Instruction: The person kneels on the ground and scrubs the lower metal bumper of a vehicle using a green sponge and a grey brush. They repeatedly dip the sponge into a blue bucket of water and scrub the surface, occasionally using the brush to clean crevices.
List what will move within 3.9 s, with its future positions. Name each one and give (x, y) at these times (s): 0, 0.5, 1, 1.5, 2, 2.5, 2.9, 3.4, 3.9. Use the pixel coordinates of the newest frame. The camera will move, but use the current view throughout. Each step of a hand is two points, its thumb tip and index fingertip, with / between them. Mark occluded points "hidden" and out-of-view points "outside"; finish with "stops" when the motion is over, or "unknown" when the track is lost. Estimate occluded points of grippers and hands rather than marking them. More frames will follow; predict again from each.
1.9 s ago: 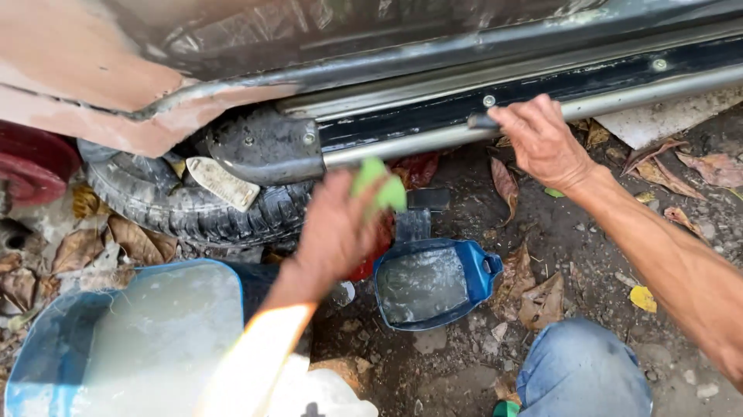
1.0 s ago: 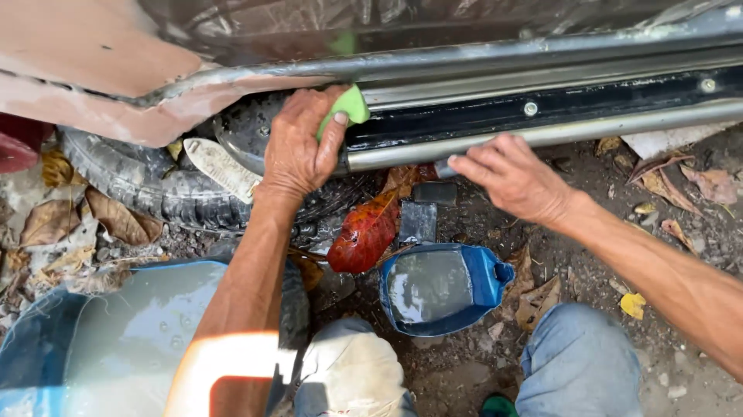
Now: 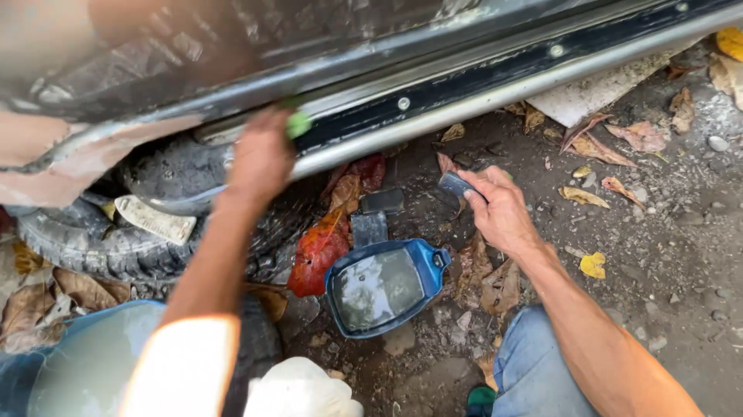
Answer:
green sponge: (296, 123) (282, 127) (272, 138) (239, 137) (219, 159) (188, 153) (207, 157) (223, 156) (226, 151)
grey scrubbing block: (457, 186) (385, 107) (424, 95) (370, 97) (337, 131) (291, 139) (328, 132) (362, 149) (315, 152)
left hand: (278, 137)/(295, 123) (276, 130)/(266, 121) (267, 140)/(265, 129) (243, 149)/(239, 141) (215, 160)/(206, 150) (178, 158)/(190, 152) (201, 166)/(199, 153) (217, 161)/(211, 148) (219, 160)/(213, 145)
right hand: (469, 188)/(457, 171) (412, 101)/(382, 93) (430, 98)/(412, 90) (383, 103)/(367, 94) (340, 130)/(330, 115) (305, 141)/(288, 130) (336, 145)/(325, 133) (380, 145)/(371, 145) (337, 148)/(328, 148)

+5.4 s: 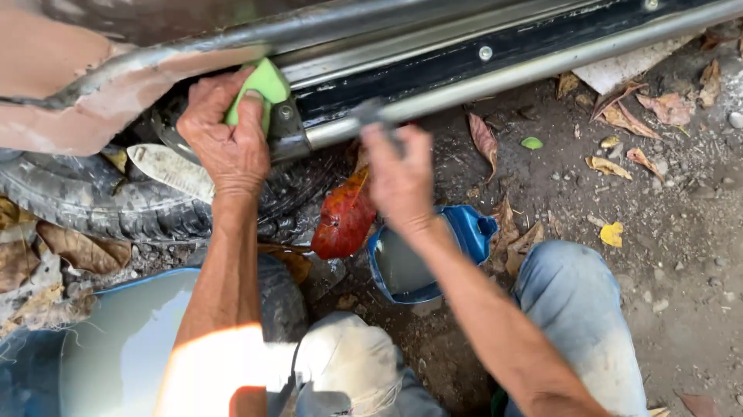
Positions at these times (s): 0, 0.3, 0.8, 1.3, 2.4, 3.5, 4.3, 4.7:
green sponge: (262, 90) (267, 101) (284, 100) (292, 101) (295, 101) (282, 98) (436, 260) (445, 248)
grey scrubbing block: (377, 123) (333, 160) (393, 140) (525, 80) (494, 111) (381, 175) (454, 216) (488, 235)
left hand: (253, 101)/(253, 70) (253, 106)/(251, 77) (271, 106)/(271, 83) (280, 116)/(283, 86) (285, 115)/(289, 88) (280, 107)/(272, 86) (431, 266)/(419, 250) (440, 259)/(428, 251)
right hand: (373, 155)/(379, 136) (349, 161)/(342, 144) (388, 161)/(382, 138) (497, 115)/(509, 87) (477, 112)/(509, 110) (391, 167)/(378, 174) (489, 276)/(484, 255) (491, 254)/(498, 231)

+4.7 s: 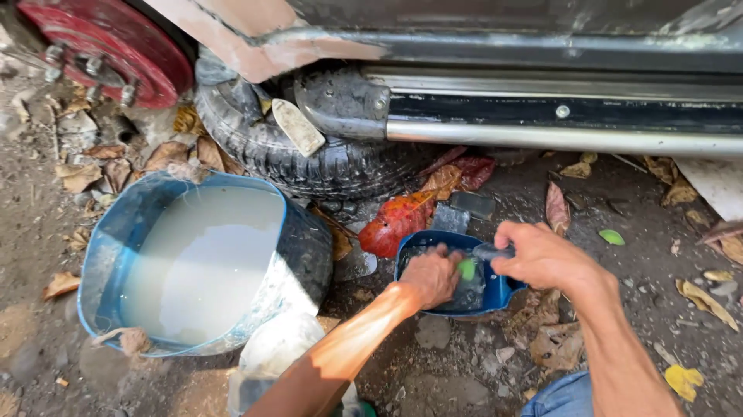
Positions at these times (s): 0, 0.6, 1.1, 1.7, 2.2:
green sponge: (466, 269) (352, 143) (430, 139) (687, 140) (527, 71)
grey scrubbing block: (493, 253) (508, 249) (509, 247) (495, 248) (484, 249)
left hand: (456, 275)/(449, 265) (368, 137)/(351, 138) (452, 146)/(442, 128) (656, 140)/(703, 123) (515, 92)/(528, 59)
right hand: (487, 266)/(506, 256) (507, 262)/(520, 255) (508, 262)/(516, 251) (507, 271)/(533, 250) (485, 270)/(495, 258)

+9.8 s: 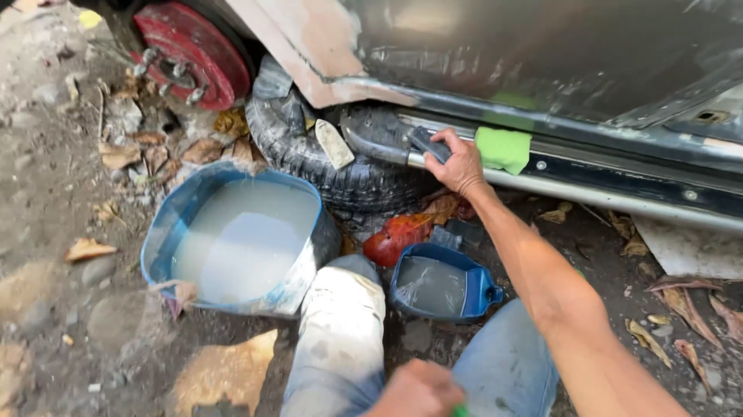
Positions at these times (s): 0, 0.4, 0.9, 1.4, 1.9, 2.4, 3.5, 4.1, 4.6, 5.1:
green sponge: (503, 149) (503, 149) (493, 145) (301, 119) (277, 120) (261, 129) (241, 133) (244, 134) (245, 136) (274, 133)
grey scrubbing block: (428, 145) (422, 173) (515, 239) (370, 140) (375, 143) (379, 144) (355, 146) (367, 159) (396, 171) (378, 128)
left hand: (436, 404)/(438, 403) (357, 279)/(357, 260) (505, 168)/(500, 132) (328, 122)/(306, 115) (317, 126)/(309, 124) (284, 125)/(288, 131) (261, 128)/(278, 134) (265, 139)/(278, 131) (273, 135)/(287, 130) (302, 135)/(311, 127)
right hand: (427, 160)/(430, 146) (419, 188)/(426, 173) (514, 248)/(524, 235) (368, 145)/(367, 131) (369, 151)/(366, 140) (373, 155)/(369, 144) (371, 157)/(360, 148) (384, 161)/(365, 156) (412, 184)/(396, 170) (377, 144)/(374, 133)

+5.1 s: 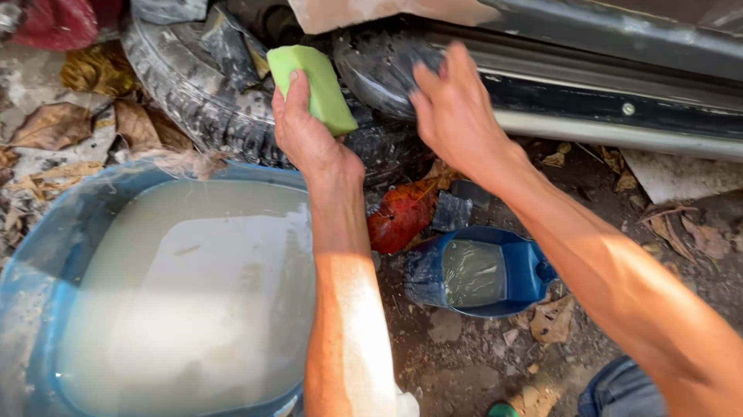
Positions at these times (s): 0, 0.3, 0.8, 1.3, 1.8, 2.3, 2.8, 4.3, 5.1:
green sponge: (312, 88) (346, 74) (346, 75) (334, 71) (326, 80) (293, 82) (269, 83) (280, 77) (283, 77)
grey scrubbing block: (425, 65) (436, 85) (413, 43) (443, 78) (401, 43) (388, 64) (392, 105) (379, 72) hidden
left hand: (293, 78)/(295, 62) (349, 75)/(321, 46) (346, 71)/(328, 47) (334, 58)/(311, 47) (311, 63)/(303, 64) (274, 86)/(275, 71) (253, 86)/(254, 73) (258, 75)/(253, 61) (266, 69)/(258, 54)
right hand: (423, 93)/(417, 73) (422, 106)/(422, 88) (418, 71)/(422, 52) (435, 97)/(439, 77) (405, 83)/(407, 51) (391, 85)/(383, 75) (412, 120)/(387, 95) (398, 93)/(374, 70) (358, 108)/(357, 95)

